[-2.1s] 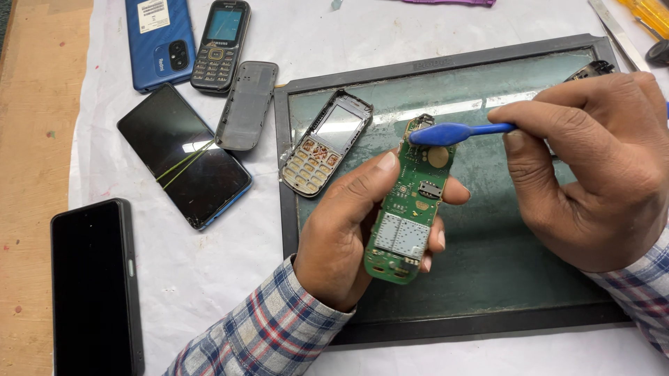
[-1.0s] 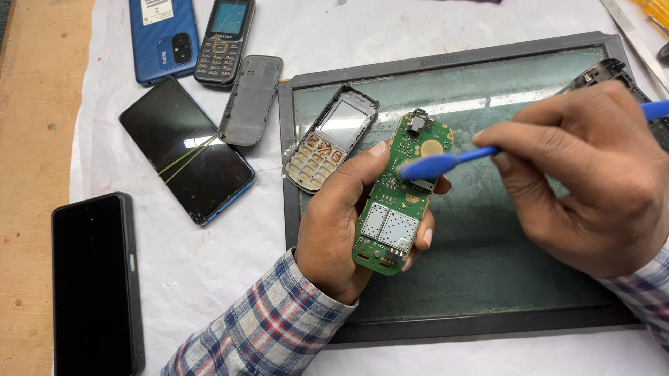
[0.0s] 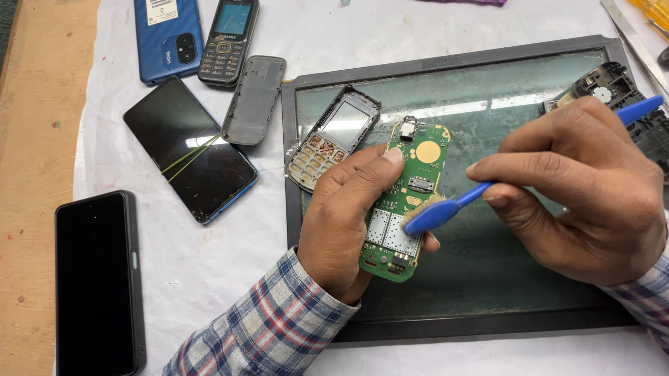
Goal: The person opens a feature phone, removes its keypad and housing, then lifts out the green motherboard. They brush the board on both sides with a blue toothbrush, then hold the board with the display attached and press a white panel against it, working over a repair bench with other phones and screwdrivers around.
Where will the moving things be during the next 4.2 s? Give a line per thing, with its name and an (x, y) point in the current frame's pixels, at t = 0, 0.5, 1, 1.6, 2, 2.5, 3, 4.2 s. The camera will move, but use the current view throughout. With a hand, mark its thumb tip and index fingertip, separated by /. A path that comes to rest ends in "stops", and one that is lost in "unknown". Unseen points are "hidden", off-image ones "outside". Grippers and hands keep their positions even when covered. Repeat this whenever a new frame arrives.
blue toothbrush: (493, 183) (504, 162) (494, 181) (480, 185) (499, 162) (508, 160) (503, 169) (506, 167)
left hand: (390, 148)/(431, 159) (389, 147)/(431, 157) (390, 148)/(426, 162) (358, 135)/(395, 138) (381, 142)/(422, 129) (382, 147)/(419, 116) (388, 148)/(419, 116) (387, 147)/(401, 107)
right hand: (481, 193)/(482, 165) (489, 175)/(489, 150) (483, 188)/(482, 161) (468, 199)/(467, 175) (485, 171)/(488, 156) (493, 172)/(492, 154) (489, 182)/(486, 160) (494, 182)/(487, 154)

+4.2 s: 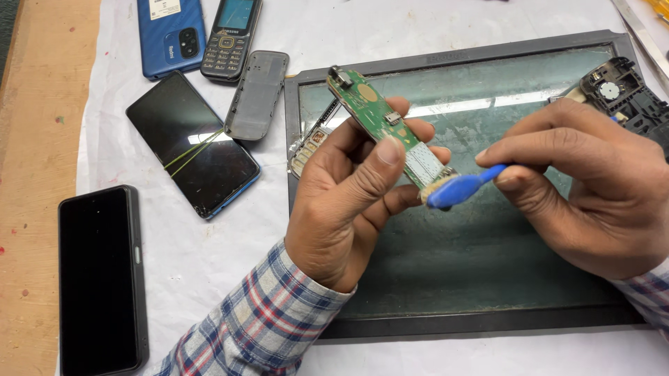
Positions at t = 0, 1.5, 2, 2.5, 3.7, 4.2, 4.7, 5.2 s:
blue toothbrush: (510, 165) (507, 166) (515, 149) (510, 165) (521, 149) (538, 120) (530, 127) (514, 145)
left hand: (389, 143)/(404, 104) (389, 152)/(420, 114) (371, 146)/(401, 100) (389, 154)/(415, 112) (435, 194)/(435, 104) (465, 214)/(454, 115) (446, 212)/(452, 116) (428, 201)/(456, 122)
right hand: (497, 179)/(491, 152) (492, 180)/(490, 156) (499, 164)/(498, 143) (497, 179)/(494, 155) (508, 163)/(505, 137) (525, 131)/(528, 110) (515, 139)/(519, 116) (501, 159)/(507, 130)

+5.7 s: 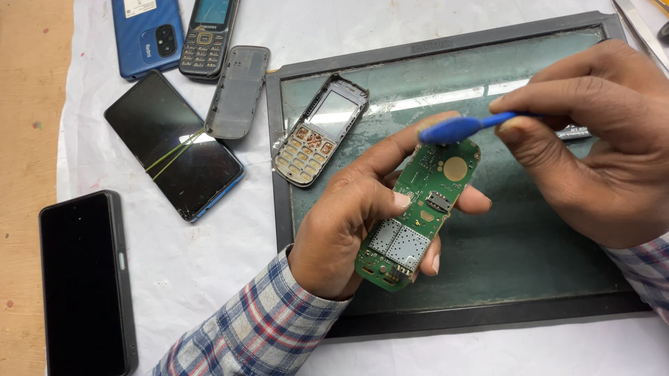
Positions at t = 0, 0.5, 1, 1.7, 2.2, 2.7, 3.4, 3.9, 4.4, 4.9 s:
blue toothbrush: (516, 115) (508, 127) (525, 141) (531, 127) (532, 118) (536, 111) (539, 119) (539, 123) (504, 165) (503, 166)
left hand: (391, 195)/(447, 121) (382, 173)/(443, 116) (410, 166)/(477, 155) (407, 156)/(474, 161) (402, 150)/(468, 154) (399, 138)/(468, 153) (386, 135)/(460, 146) (387, 129)/(460, 142) (431, 153)/(482, 162) (417, 145)/(472, 159)
right hand: (502, 132)/(506, 104) (492, 147)/(495, 118) (504, 174)/(494, 131) (503, 155)/(513, 123) (505, 146)/(531, 108) (504, 133)/(526, 107) (525, 128)/(542, 113) (520, 138)/(533, 117) (473, 210)/(492, 155) (481, 212)/(497, 156)

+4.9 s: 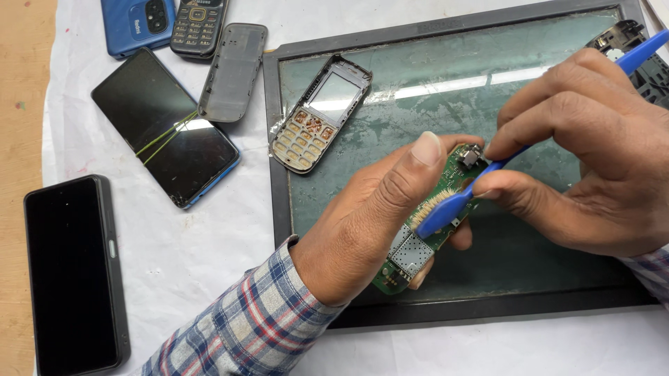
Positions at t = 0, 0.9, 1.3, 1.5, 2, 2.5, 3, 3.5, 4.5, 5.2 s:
blue toothbrush: (509, 157) (518, 137) (520, 109) (527, 101) (530, 113) (525, 101) (522, 115) (540, 114) (545, 109) (534, 163)
left hand: (424, 131)/(478, 149) (423, 141)/(487, 139) (394, 135)/(430, 68) (396, 117)/(397, 54) (428, 146)/(424, 91) (414, 155)/(401, 78) (418, 158)/(407, 97) (403, 140)/(433, 99) (395, 152)/(426, 102) (404, 147)/(438, 111)
right hand: (484, 204)/(503, 146) (493, 175)/(541, 105) (516, 127)/(547, 84) (518, 119)/(546, 81) (522, 128)/(550, 89) (522, 115)/(536, 85) (512, 121)/(526, 100) (544, 107)/(546, 95) (545, 114)/(545, 94) (525, 179)/(523, 140)

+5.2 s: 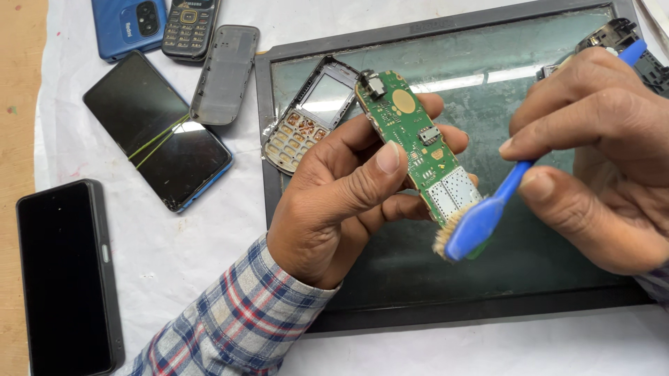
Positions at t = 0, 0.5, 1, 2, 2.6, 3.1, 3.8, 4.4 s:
blue toothbrush: (526, 164) (524, 138) (519, 154) (517, 143) (531, 97) (514, 129) (515, 106) (515, 112)
left hand: (394, 149)/(429, 112) (377, 134)/(420, 108) (374, 130)/(414, 101) (409, 142)/(399, 105) (356, 123)/(375, 71) (389, 141)/(399, 90) (406, 155)/(403, 94) (383, 133)/(376, 82)
right hand: (517, 179)/(515, 140) (522, 129)/(519, 131) (513, 162)/(517, 138) (485, 197)/(488, 133) (516, 114)/(512, 95) (501, 148)/(491, 122) (504, 123)/(501, 103) (502, 130)/(501, 113)

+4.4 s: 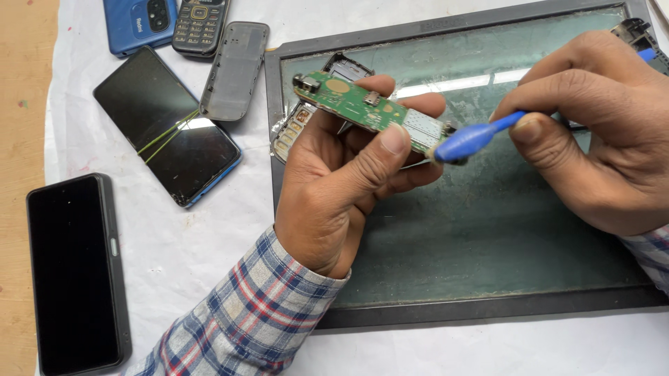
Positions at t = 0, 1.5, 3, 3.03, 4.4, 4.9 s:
blue toothbrush: (525, 114) (526, 108) (567, 71) (566, 71) (557, 79) (555, 80)
left hand: (393, 133)/(385, 82) (354, 121)/(386, 74) (380, 130)/(469, 130) (381, 131)/(469, 130) (393, 139)/(476, 142) (391, 138)/(478, 145)
right hand: (512, 131)/(510, 115) (526, 117)/(518, 105) (561, 85)/(554, 66) (559, 85)/(553, 65) (544, 89)/(538, 69) (544, 89)/(537, 70)

